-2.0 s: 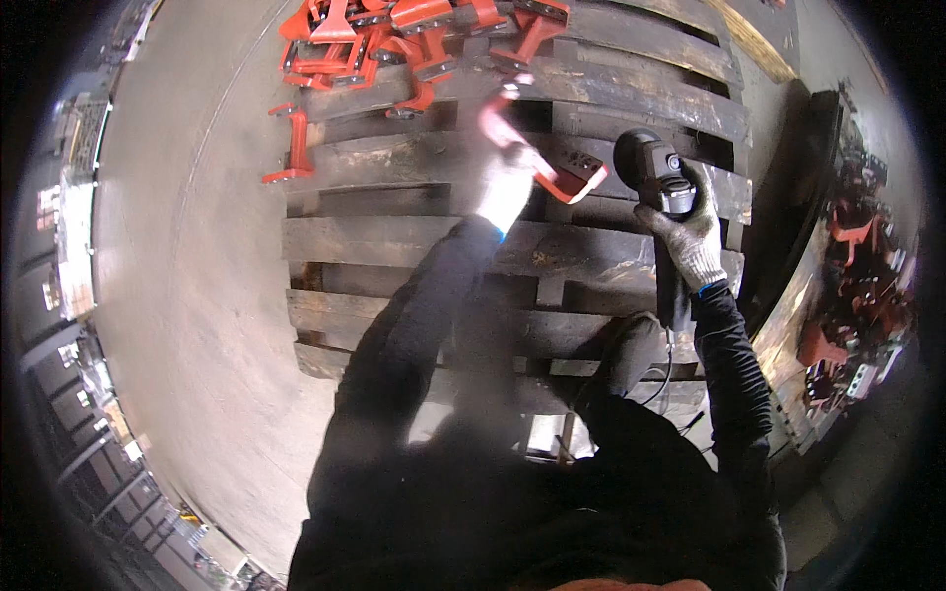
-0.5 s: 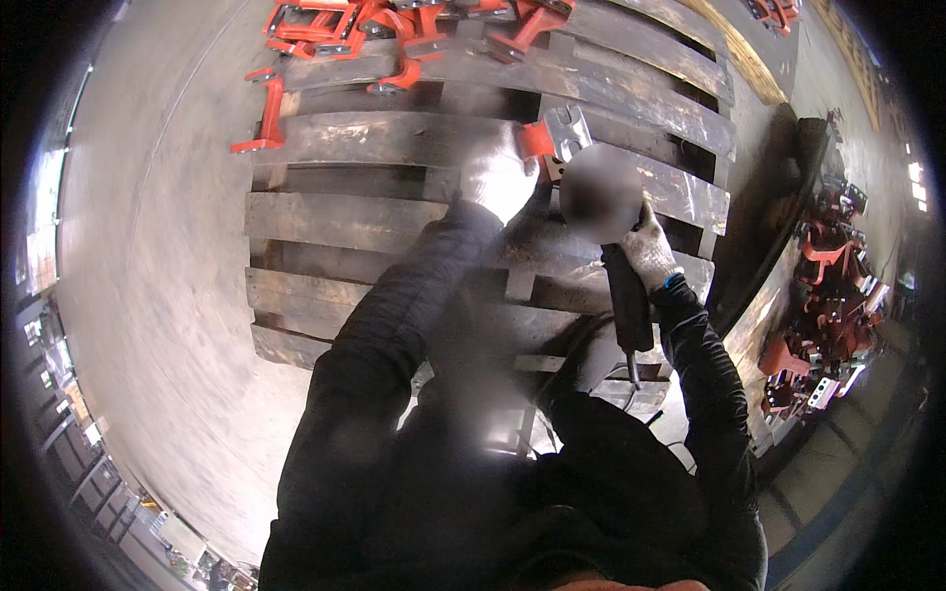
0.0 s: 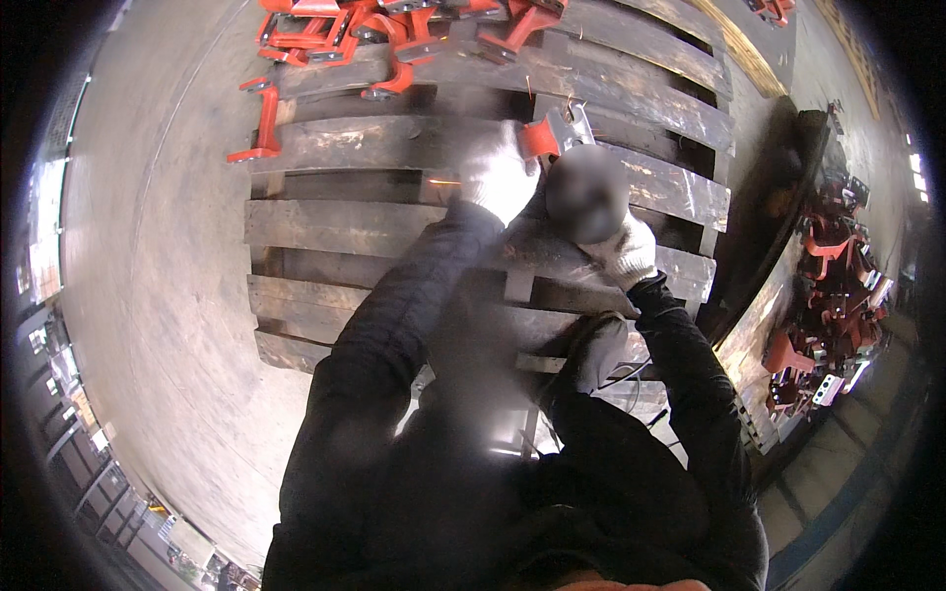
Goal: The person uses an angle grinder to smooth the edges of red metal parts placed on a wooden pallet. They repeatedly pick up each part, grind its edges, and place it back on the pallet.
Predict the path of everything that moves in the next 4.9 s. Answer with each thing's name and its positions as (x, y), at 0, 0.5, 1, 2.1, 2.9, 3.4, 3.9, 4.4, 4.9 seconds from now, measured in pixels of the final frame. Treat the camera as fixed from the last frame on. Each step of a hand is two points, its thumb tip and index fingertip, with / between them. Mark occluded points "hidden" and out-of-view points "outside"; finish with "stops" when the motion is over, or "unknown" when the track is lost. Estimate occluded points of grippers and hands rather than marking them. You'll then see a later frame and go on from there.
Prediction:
black angle grinder: (597, 216) (604, 206) (584, 173) (601, 191) (587, 167) (596, 174) (640, 220) (615, 262) (637, 262)
red metal bracket: (547, 140) (552, 137) (553, 139) (553, 139) (553, 139) (552, 138) (531, 137) (852, 216) hidden
left hand: (528, 156)/(511, 132) (531, 156)/(516, 135) (533, 155)/(517, 132) (532, 155)/(518, 134) (532, 157)/(518, 133) (533, 158)/(516, 132) (521, 161)/(485, 126) (842, 210)/(851, 161) (481, 55)/(478, 17)
right hand: (581, 236)/(602, 184) (569, 195)/(592, 143) (561, 187)/(580, 143) (578, 205)/(607, 154) (556, 161)/(589, 115) (570, 189)/(605, 141) (620, 230)/(653, 192) (597, 289)/(621, 233) (614, 285)/(656, 234)

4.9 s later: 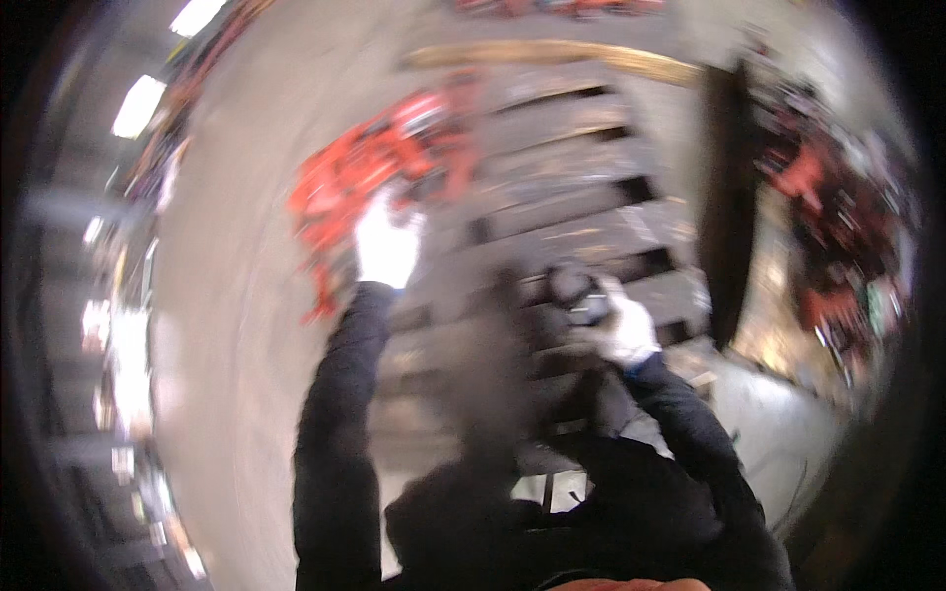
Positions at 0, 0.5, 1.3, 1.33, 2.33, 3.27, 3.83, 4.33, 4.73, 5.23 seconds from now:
black angle grinder: (588, 307) (580, 295) (559, 264) (562, 265) (607, 261) (600, 287) (572, 260) (581, 261) (578, 262) (572, 244)
red metal bracket: (321, 288) (321, 288) (327, 288) (329, 287) (514, 266) (511, 261) (524, 251) stops
left hand: (412, 219)/(401, 196) (382, 326)/(347, 325) (331, 296)/(327, 295) (331, 296)/(328, 296) (504, 282)/(494, 264) (507, 282)/(494, 267) (512, 274)/(504, 263) (514, 271)/(505, 263) (519, 270)/(512, 260) (513, 273)/(505, 263)
right hand: (577, 333)/(595, 278) (568, 315)/(580, 262) (551, 287)/(565, 237) (553, 288)/(566, 237) (589, 264)/(607, 227) (598, 299)/(581, 265) (550, 285)/(562, 223) (561, 284)/(563, 222) (561, 286)/(558, 228) (548, 268)/(555, 211)

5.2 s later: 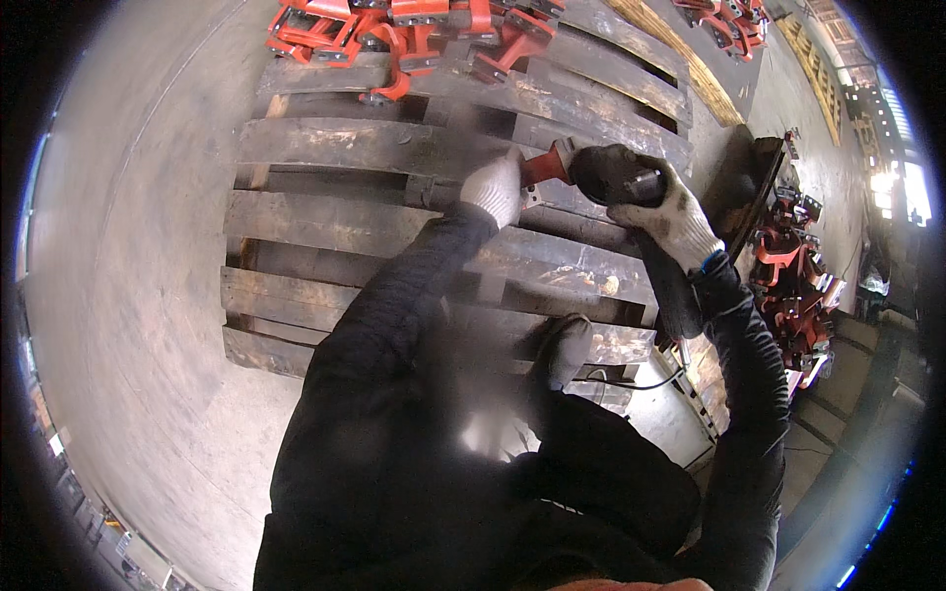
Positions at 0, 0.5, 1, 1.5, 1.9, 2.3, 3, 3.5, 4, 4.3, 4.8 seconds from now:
black angle grinder: (643, 204) (633, 185) (641, 199) (646, 233) (636, 236) (597, 216) (596, 232) (558, 212) (556, 212) (562, 215) (566, 213)
red metal bracket: (545, 167) (544, 168) (541, 168) (540, 166) (503, 150) (499, 235) (501, 217) (527, 246) (526, 247) (515, 230) (520, 226)
left hand: (515, 185)/(510, 170) (518, 186)/(513, 170) (516, 187)/(508, 169) (516, 180)/(512, 168) (497, 171)/(468, 147) (497, 221)/(498, 217) (494, 207)/(499, 210) (516, 233)/(525, 236) (514, 248)/(524, 241) (501, 233)/(516, 233) (502, 233)/(516, 225)
right hand: (613, 213)/(634, 162) (604, 193)/(630, 143) (615, 203)/(640, 158) (640, 230)/(638, 209) (615, 241)/(645, 204) (572, 223)/(610, 179) (576, 243)/(602, 200) (556, 243)/(575, 194) (554, 246)/(569, 196) (557, 252)/(576, 205) (554, 250)/(583, 198)

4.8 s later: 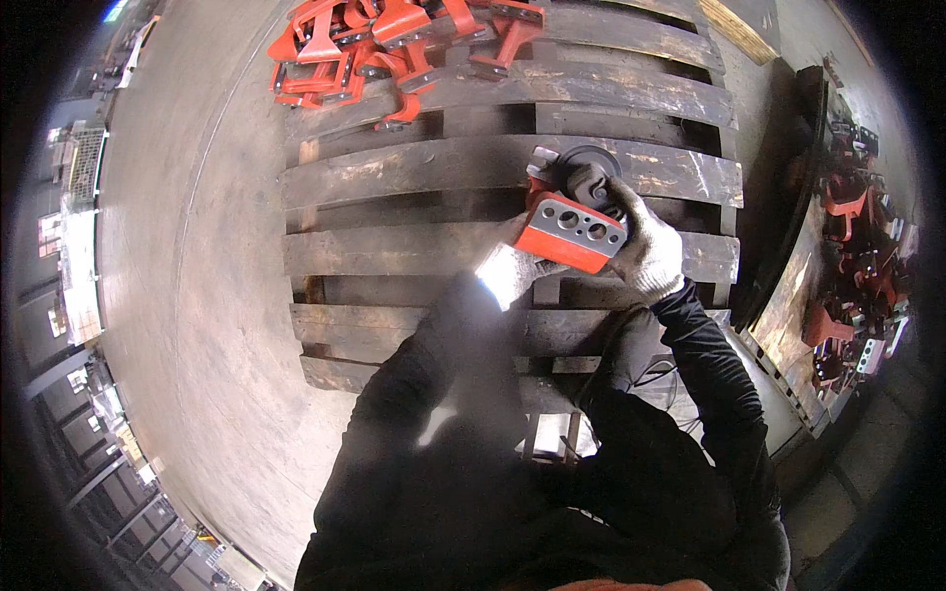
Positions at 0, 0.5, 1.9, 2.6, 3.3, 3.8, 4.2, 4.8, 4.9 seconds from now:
black angle grinder: (602, 201) (643, 225) (613, 233) (591, 200) (600, 224) (611, 228) (632, 206) (627, 171) (614, 158)
red metal bracket: (557, 223) (500, 195) (495, 191) (505, 184) (491, 175) (486, 173) (498, 186) (548, 157) (546, 160)
left hand: (540, 234)/(554, 223) (479, 173)/(493, 182) (469, 179)/(483, 179) (476, 178)/(503, 179) (461, 175)/(484, 172) (468, 169)/(485, 165) (477, 174)/(494, 167) (538, 175)/(520, 155) (537, 178)/(520, 157)
right hand: (597, 242)/(616, 180) (620, 242)/(654, 185) (598, 250)/(617, 189) (571, 220)/(596, 147) (578, 249)/(606, 182) (588, 252)/(616, 181) (607, 224)/(638, 160) (602, 180)/(625, 134) (592, 168)/(604, 121)

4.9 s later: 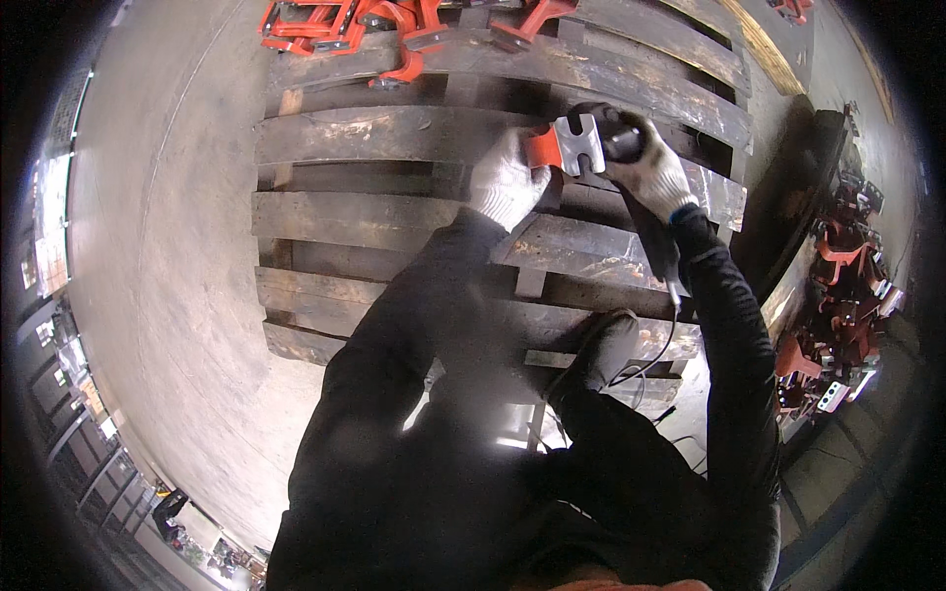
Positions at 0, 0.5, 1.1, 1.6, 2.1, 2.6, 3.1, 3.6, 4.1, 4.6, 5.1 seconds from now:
black angle grinder: (628, 160) (627, 162) (626, 231) (624, 228) (605, 190) (616, 229) (613, 206) (617, 186) (602, 173) (605, 188) (621, 238)
red metal bracket: (556, 148) (565, 146) (573, 138) (571, 140) (569, 139) (576, 138) (572, 139) (572, 141) (571, 143) (571, 141) (503, 142)
left hand: (543, 164)/(528, 139) (545, 160)/(532, 141) (548, 155)/(539, 132) (551, 155)/(541, 132) (553, 158)/(527, 124) (556, 156)/(533, 131) (556, 157)/(535, 130) (553, 159)/(536, 133) (553, 159)/(536, 134) (555, 164)/(526, 127) (508, 138)/(481, 104)
right hand: (604, 166)/(625, 119) (608, 153)/(598, 141) (606, 230)/(629, 193) (607, 231)/(640, 185) (577, 172)/(604, 130) (586, 229)/(606, 175) (596, 224)/(624, 172) (590, 200)/(620, 150) (581, 177)/(610, 129) (583, 203)/(616, 150) (620, 261)/(645, 211)

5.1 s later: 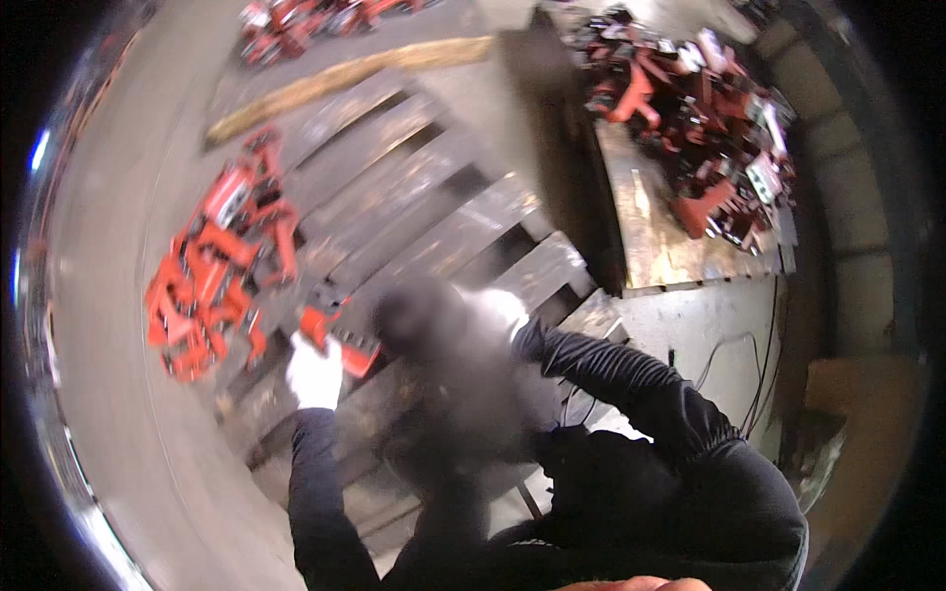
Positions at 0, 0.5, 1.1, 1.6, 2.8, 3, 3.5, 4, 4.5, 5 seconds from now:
black angle grinder: (443, 325) (454, 320) (466, 313) (458, 281) (456, 267) (452, 273) (398, 263) (430, 270) (391, 281) (393, 276)
red metal bracket: (333, 337) outside hidden hidden hidden hidden hidden hidden hidden hidden
red metal bracket: (229, 247) (229, 247) (229, 247) (229, 247) (311, 313) (350, 296) (354, 294) (354, 299) (353, 289) (363, 277)
left hand: (330, 334)/(303, 327) (632, 24)/(622, 3) (282, 382)/(261, 386) (244, 276)/(238, 258) (322, 322)/(305, 315) (353, 320)/(334, 314) (359, 317)/(337, 309) (357, 318)/(334, 310) (359, 318)/(337, 310) (370, 312)/(351, 305)
right hand: (458, 339)/(442, 291) (461, 357)/(443, 311) (465, 333)/(461, 273) (450, 308)/(453, 254) (445, 288)/(451, 233) (438, 295)/(441, 242) (379, 267)/(367, 253) (421, 272)/(400, 275) (380, 312)/(368, 247) (384, 308)/(369, 248)

